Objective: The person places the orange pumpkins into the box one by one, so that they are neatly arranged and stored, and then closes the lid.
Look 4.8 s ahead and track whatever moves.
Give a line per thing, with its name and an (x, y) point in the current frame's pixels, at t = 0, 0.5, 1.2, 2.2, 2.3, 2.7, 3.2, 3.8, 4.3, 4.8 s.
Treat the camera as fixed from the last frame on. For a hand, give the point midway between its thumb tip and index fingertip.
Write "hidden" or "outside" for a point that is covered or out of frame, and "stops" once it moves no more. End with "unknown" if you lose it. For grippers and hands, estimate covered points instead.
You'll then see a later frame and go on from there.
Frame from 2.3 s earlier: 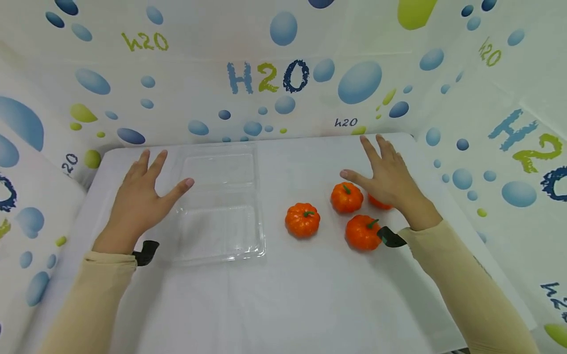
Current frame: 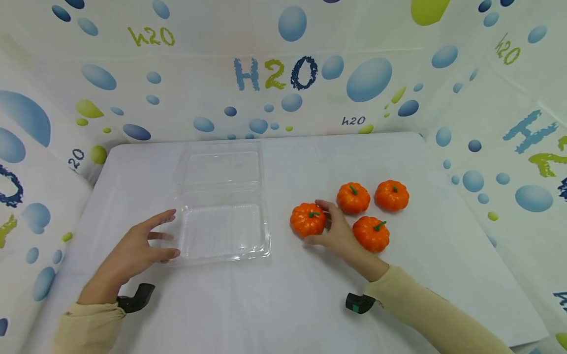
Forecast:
small orange pumpkin: (307, 220) (306, 219) (281, 211) (218, 194) (215, 193) (206, 205) (206, 218) (203, 216) (196, 215) (193, 215)
right hand: (303, 219) (297, 218) (278, 207) (221, 188) (217, 187) (205, 198) (203, 211) (200, 212) (196, 215) (194, 217)

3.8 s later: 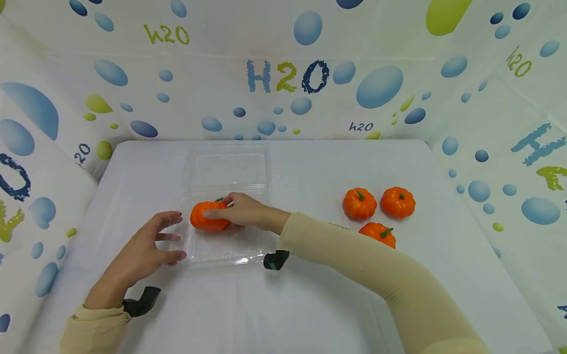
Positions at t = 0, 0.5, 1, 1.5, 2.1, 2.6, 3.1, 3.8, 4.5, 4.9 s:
right hand: (207, 212) (203, 215) (201, 216) (213, 218) (245, 224) (311, 222) (372, 194) (379, 213) (374, 235) (372, 239)

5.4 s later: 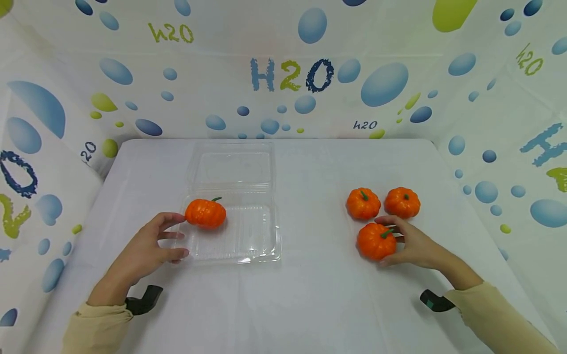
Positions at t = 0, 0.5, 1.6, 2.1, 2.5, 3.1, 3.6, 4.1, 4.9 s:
small orange pumpkin: (377, 242) (357, 244) (299, 231) (274, 212) (264, 195) (247, 210) (246, 215) stops
right hand: (370, 240) (355, 241) (300, 221) (278, 202) (267, 187) (243, 201) (241, 208) (245, 209) (246, 214)

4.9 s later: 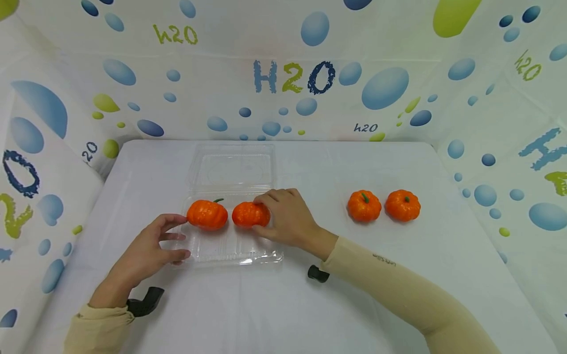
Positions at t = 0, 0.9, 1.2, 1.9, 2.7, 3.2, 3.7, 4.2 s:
right hand: (248, 215) (249, 216) (251, 217) (271, 215) (321, 213) (351, 189) (353, 196) (355, 203)

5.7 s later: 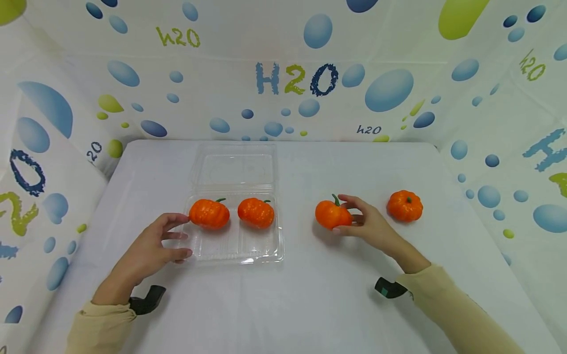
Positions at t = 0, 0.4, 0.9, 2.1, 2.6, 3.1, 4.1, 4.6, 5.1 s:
small orange pumpkin: (334, 215) (307, 219) (260, 231) (224, 242) (220, 245) (217, 246) (214, 241) stops
right hand: (329, 212) (308, 219) (264, 224) (223, 242) (219, 244) (217, 245) (229, 249) (274, 239) (320, 225)

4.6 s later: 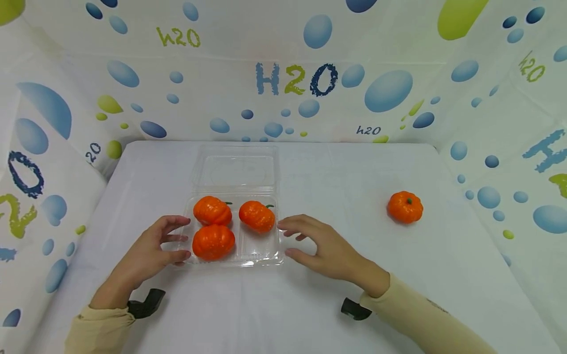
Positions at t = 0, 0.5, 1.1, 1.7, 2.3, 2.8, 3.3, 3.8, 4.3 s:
small orange pumpkin: (405, 207) (405, 207) (405, 207) (405, 207) (405, 207) (405, 207) (398, 207) (373, 213) (339, 227)
right hand: (274, 240) (320, 226) (377, 192) (399, 190) (399, 204) (398, 208) (391, 206) (369, 209) (338, 224)

